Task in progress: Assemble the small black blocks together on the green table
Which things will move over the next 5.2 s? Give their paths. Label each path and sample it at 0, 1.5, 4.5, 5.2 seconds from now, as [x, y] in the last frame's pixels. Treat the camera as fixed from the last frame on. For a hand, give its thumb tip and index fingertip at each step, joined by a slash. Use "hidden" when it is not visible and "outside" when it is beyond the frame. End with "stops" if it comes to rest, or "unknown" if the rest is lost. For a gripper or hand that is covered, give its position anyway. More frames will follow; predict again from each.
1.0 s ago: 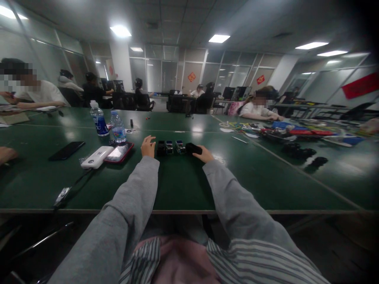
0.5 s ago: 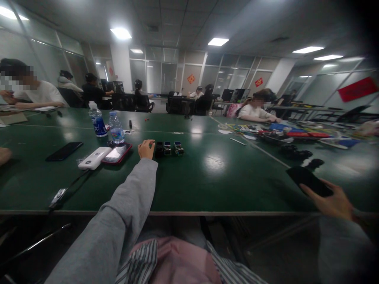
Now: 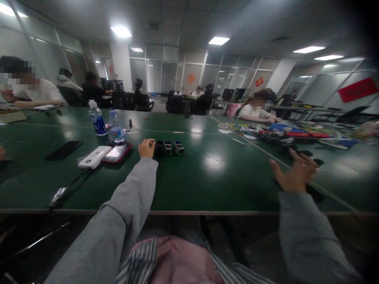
black rectangular block casing: [312, 193] [312, 193] [312, 193] [233, 171]
green and black block: [179, 148] [178, 148] [301, 182] [239, 167]

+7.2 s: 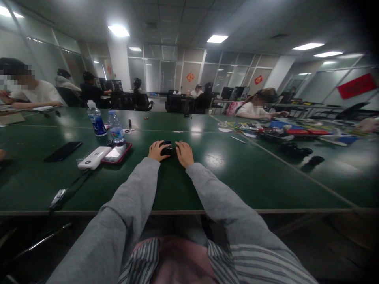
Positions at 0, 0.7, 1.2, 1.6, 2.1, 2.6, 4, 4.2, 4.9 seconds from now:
left hand: [168, 156]/[168, 146] [168, 155]/[169, 148] [170, 154]/[169, 145] [157, 145]/[157, 140] [153, 143]/[152, 141] stops
right hand: [178, 149]/[177, 143] [180, 148]/[180, 143] [181, 149]/[180, 144] [173, 152]/[169, 144] [182, 148]/[182, 142] [177, 152]/[177, 145] [179, 149]/[185, 141] [177, 149]/[179, 141] [179, 150]/[185, 144]

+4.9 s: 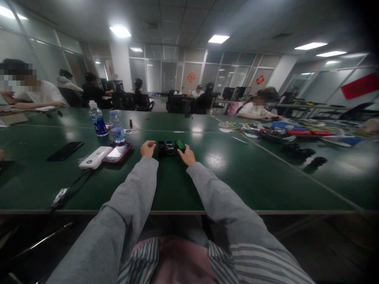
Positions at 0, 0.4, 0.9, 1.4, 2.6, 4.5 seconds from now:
black block with blue and silver top: [169, 148] [169, 148] [169, 148] [169, 146] [173, 157] [301, 184]
small black block cover: [162, 148] [162, 148] [162, 148] [161, 147] [160, 146] [172, 158]
left hand: [155, 145]/[154, 142] [155, 145]/[155, 142] [155, 145]/[155, 142] [162, 146]/[160, 143] [164, 147]/[161, 143] [159, 141]/[156, 136]
right hand: [179, 150]/[185, 144] [179, 150]/[186, 145] [179, 151]/[186, 145] [171, 154]/[172, 144] [175, 171]/[171, 165] [169, 159]/[169, 150]

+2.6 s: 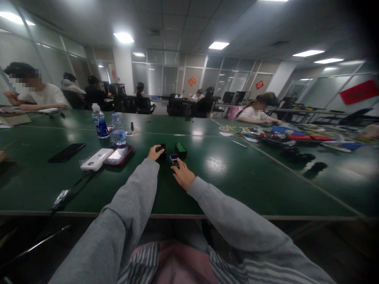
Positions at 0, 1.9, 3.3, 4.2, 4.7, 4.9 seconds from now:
black block with blue and silver top: [174, 160] [298, 190] [298, 190] [200, 171] [172, 166] [166, 160]
small black block cover: [161, 149] [173, 161] hidden hidden [172, 161] [166, 155]
left hand: [165, 150]/[162, 146] [160, 144]/[157, 139] [173, 151]/[174, 139] [170, 152]/[173, 141] [161, 150]/[162, 146] [158, 148]/[159, 146]
right hand: [176, 174]/[172, 168] [170, 162]/[170, 153] unknown

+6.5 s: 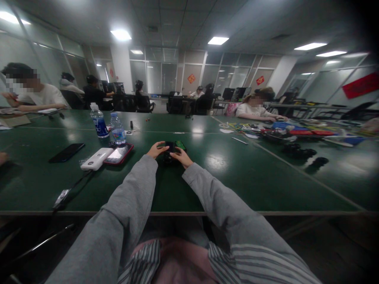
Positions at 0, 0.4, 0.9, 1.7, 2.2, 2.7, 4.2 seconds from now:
right hand: [171, 154]/[175, 147] [172, 153]/[175, 147] [172, 153]/[174, 148] [169, 150]/[169, 149] [166, 150]/[169, 149] [173, 148]/[174, 144] [178, 153]/[183, 147]

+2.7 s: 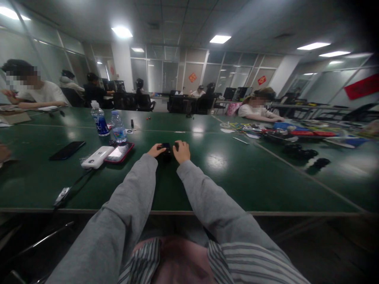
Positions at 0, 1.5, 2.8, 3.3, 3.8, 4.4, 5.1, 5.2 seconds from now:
black rectangular block casing: hidden hidden hidden [175, 146] [187, 137] [188, 147] hidden hidden
small black block cover: hidden [164, 147] [165, 147] [164, 146] [160, 135] [161, 149] stops
right hand: [174, 147]/[176, 143] [179, 152]/[185, 146] [174, 154]/[173, 145] [175, 152]/[179, 143] [186, 143]/[191, 134] [186, 145]/[187, 142] [181, 147]/[180, 145] [185, 146]/[184, 144]

